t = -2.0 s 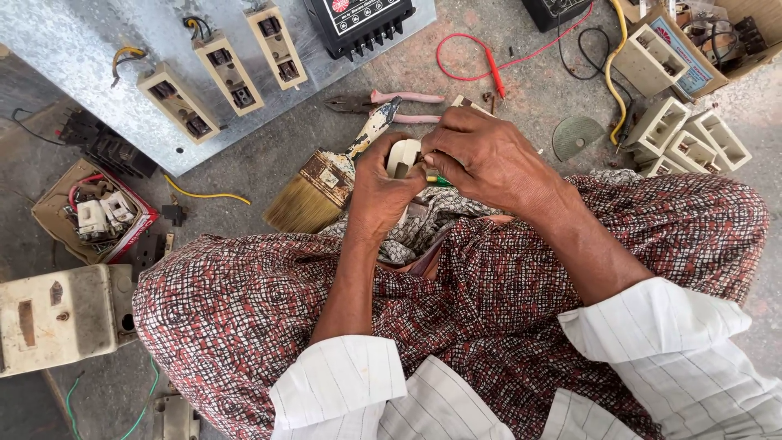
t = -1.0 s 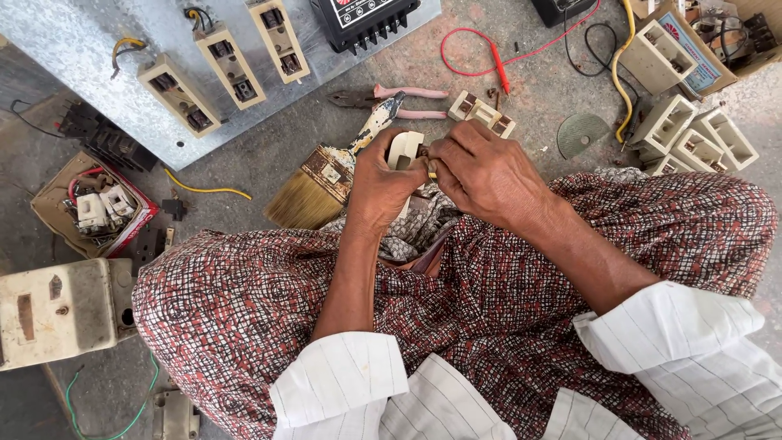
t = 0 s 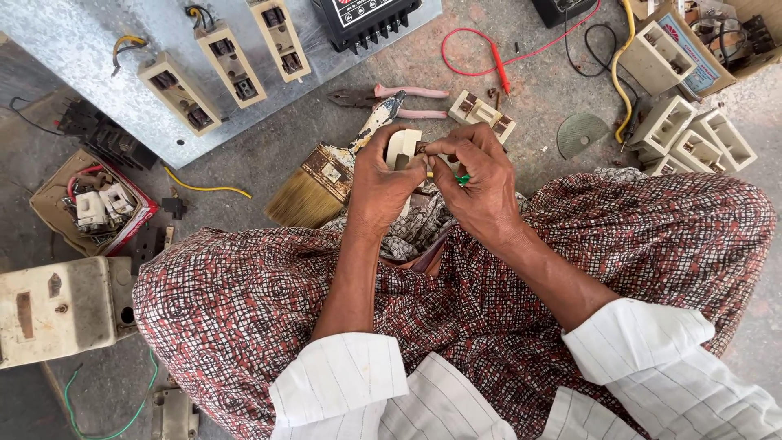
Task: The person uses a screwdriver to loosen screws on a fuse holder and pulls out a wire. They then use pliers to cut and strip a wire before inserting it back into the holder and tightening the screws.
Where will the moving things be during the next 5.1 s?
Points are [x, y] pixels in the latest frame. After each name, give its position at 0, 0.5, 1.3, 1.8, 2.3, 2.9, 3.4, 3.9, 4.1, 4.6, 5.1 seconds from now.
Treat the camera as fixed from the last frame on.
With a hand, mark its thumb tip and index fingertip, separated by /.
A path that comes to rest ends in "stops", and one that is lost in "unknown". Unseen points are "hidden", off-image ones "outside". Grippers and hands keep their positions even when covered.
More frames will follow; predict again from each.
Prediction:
white ceramic fuse holder: [402, 156] [404, 165] [400, 166] [399, 162] [401, 170] [415, 194] [420, 208] stops
left hand: [424, 160]/[416, 127] [405, 135]/[410, 121] [409, 145]/[403, 113] [421, 160]/[411, 119] [412, 160]/[411, 126] [424, 149]/[433, 149] [441, 165]/[442, 176] [445, 169]/[449, 176] [445, 166]/[452, 172] [440, 165]/[449, 174] [434, 162]/[441, 165]
right hand: [435, 165]/[429, 145] [428, 170]/[443, 147] [436, 172]/[439, 179] [446, 166]/[453, 170] [446, 160]/[452, 161] [447, 166]/[450, 159] [443, 161]/[439, 145] [444, 152]/[443, 149] [444, 149]/[441, 151] [445, 139]/[444, 146] [438, 156]/[430, 145]

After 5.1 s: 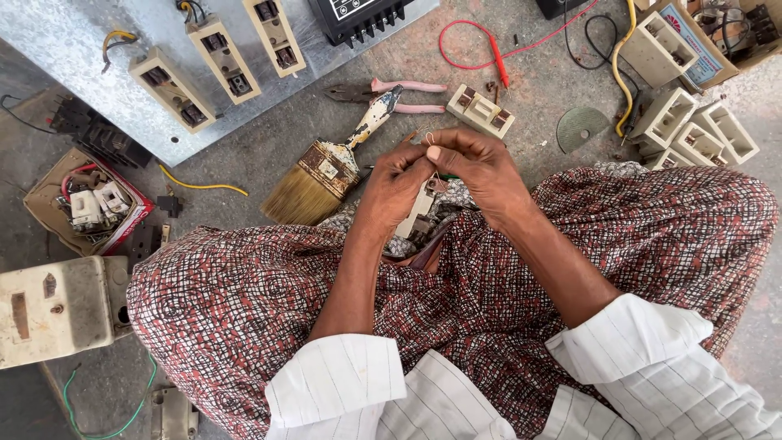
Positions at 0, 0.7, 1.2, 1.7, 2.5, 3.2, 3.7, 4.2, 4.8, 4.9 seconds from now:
white ceramic fuse holder: [418, 205] [410, 184] [413, 186] [413, 185] stops
left hand: [432, 159]/[440, 163] [406, 159]/[425, 139] [414, 166]/[428, 143] [414, 168]/[425, 145] [413, 165]/[425, 140] [412, 160]/[413, 132] [412, 158]/[413, 130] [411, 162]/[420, 132] stops
right hand: [436, 153]/[428, 142] [430, 169]/[428, 147] [424, 171]/[427, 159] [428, 167]/[427, 159] [439, 168]/[448, 99] [437, 171]/[436, 111] [439, 171]/[433, 115] [437, 165]/[428, 146] [437, 163]/[434, 149] [437, 165]/[436, 150]

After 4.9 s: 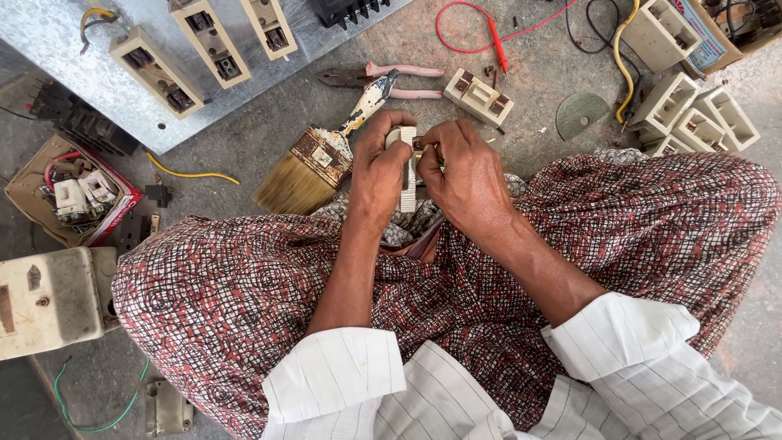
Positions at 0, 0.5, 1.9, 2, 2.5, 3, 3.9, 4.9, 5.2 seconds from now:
white ceramic fuse holder: [407, 170] [406, 173] [404, 179] [403, 180] [385, 166] [331, 147] [324, 144] [329, 147] [331, 149]
green and yellow screwdriver: [439, 160] [439, 160] [439, 160] [439, 160] [434, 165] [386, 109] hidden hidden [249, 179]
left hand: [406, 149]/[414, 122] [408, 157]/[423, 130] [404, 140]/[404, 130] [404, 142]/[404, 132] [367, 126]/[374, 124] [287, 108]/[291, 106] [280, 108]/[293, 97] [289, 117]/[296, 98] [295, 118]/[304, 104]
right hand: [433, 154]/[432, 138] [437, 147]/[436, 141] [431, 145]/[437, 149] [429, 147]/[434, 148] [454, 160]/[460, 153] [448, 120]/[454, 102] [435, 126]/[419, 98] [439, 146]/[418, 114] [432, 165]/[414, 134]

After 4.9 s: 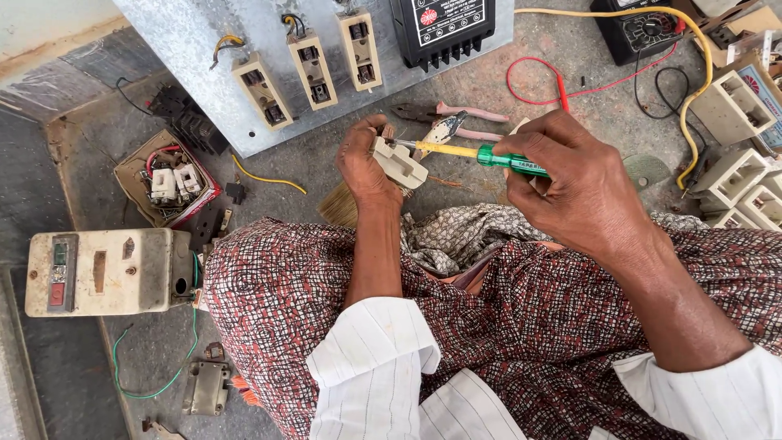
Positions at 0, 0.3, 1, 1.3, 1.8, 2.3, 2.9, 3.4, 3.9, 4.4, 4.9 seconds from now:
green and yellow screwdriver: [478, 154] [477, 167] [478, 176] [479, 181] [483, 186] [484, 181] [480, 181] [469, 187] [478, 187] [479, 193] [483, 185]
left hand: [369, 133]/[378, 117] [375, 134]/[386, 123] [384, 131]/[394, 123] [389, 136]/[399, 128] [388, 136]/[401, 128] [383, 140]/[397, 124] [382, 138]/[395, 121] [387, 137]/[402, 130] [390, 138]/[405, 129] [391, 136]/[405, 130] [378, 139]/[392, 127]
right hand: [512, 176]/[498, 145] [502, 192]/[490, 162] [489, 193]/[482, 168] [490, 190]/[484, 172] [494, 195]/[495, 179] [497, 196]/[498, 176] [497, 206]/[494, 175] [508, 210]/[483, 176] [510, 212]/[490, 176] [492, 199]/[477, 181] [502, 211]/[495, 177]

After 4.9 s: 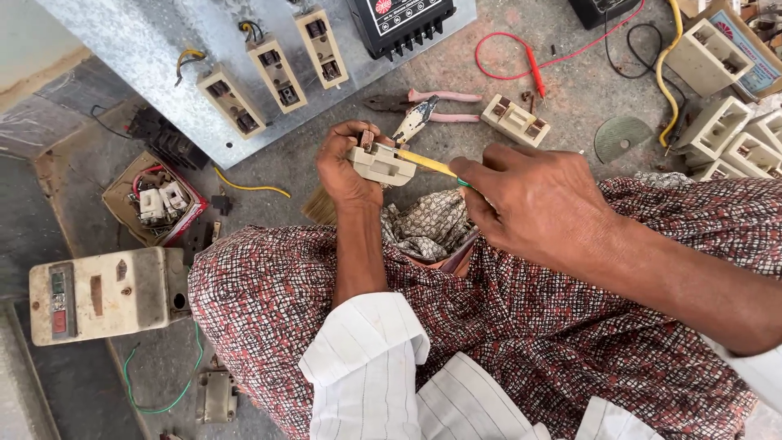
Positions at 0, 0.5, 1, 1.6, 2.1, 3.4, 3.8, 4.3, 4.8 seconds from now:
white ceramic fuse holder: [381, 165] [383, 170] [392, 151] [392, 156] [397, 166] [398, 186] [399, 188] [402, 180] [397, 178]
green and yellow screwdriver: [455, 172] [471, 153] [450, 176] stops
pink-handled pliers: [418, 105] [418, 105] [418, 105] [435, 77] [480, 86] [470, 119] [472, 120] [471, 134] [465, 132]
left hand: [349, 140]/[361, 125] [346, 140]/[360, 132] [359, 127]/[371, 110] [351, 113]/[382, 114] [356, 117]/[391, 110] [383, 127]/[403, 131] [390, 127]/[408, 132] [379, 126]/[389, 133] [377, 125]/[386, 125]
right hand: [472, 196]/[462, 164] [479, 159]/[480, 147] [442, 115]/[439, 81] [459, 108]/[460, 61] [473, 138]/[474, 139] [513, 99]/[470, 67] [513, 118]/[478, 80] [500, 141]/[485, 105] [483, 134]/[475, 99]

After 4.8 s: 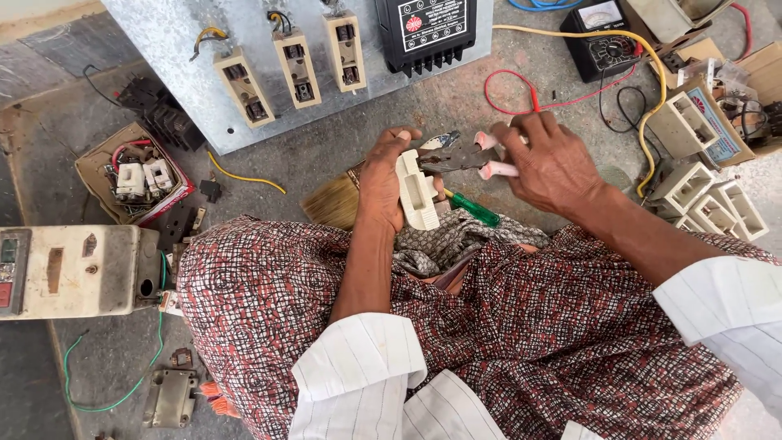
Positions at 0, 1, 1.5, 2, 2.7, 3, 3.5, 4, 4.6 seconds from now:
pink-handled pliers: [481, 156] [490, 150] [492, 154] [473, 159] [490, 144] stops
left hand: [407, 135]/[414, 136] [429, 145]/[439, 143] [428, 142]/[441, 144] [393, 135]/[395, 136] [406, 129]/[415, 124] [413, 131]/[424, 126] [416, 134]/[428, 130] [421, 136]/[436, 132] [420, 134]/[434, 135]
right hand: [502, 161]/[500, 127] [517, 136]/[508, 102] [525, 150]/[512, 119] [496, 172]/[498, 139] [517, 143]/[511, 108] [514, 144]/[508, 107] [512, 143]/[510, 106] [513, 142]/[506, 99] [517, 143]/[513, 89]

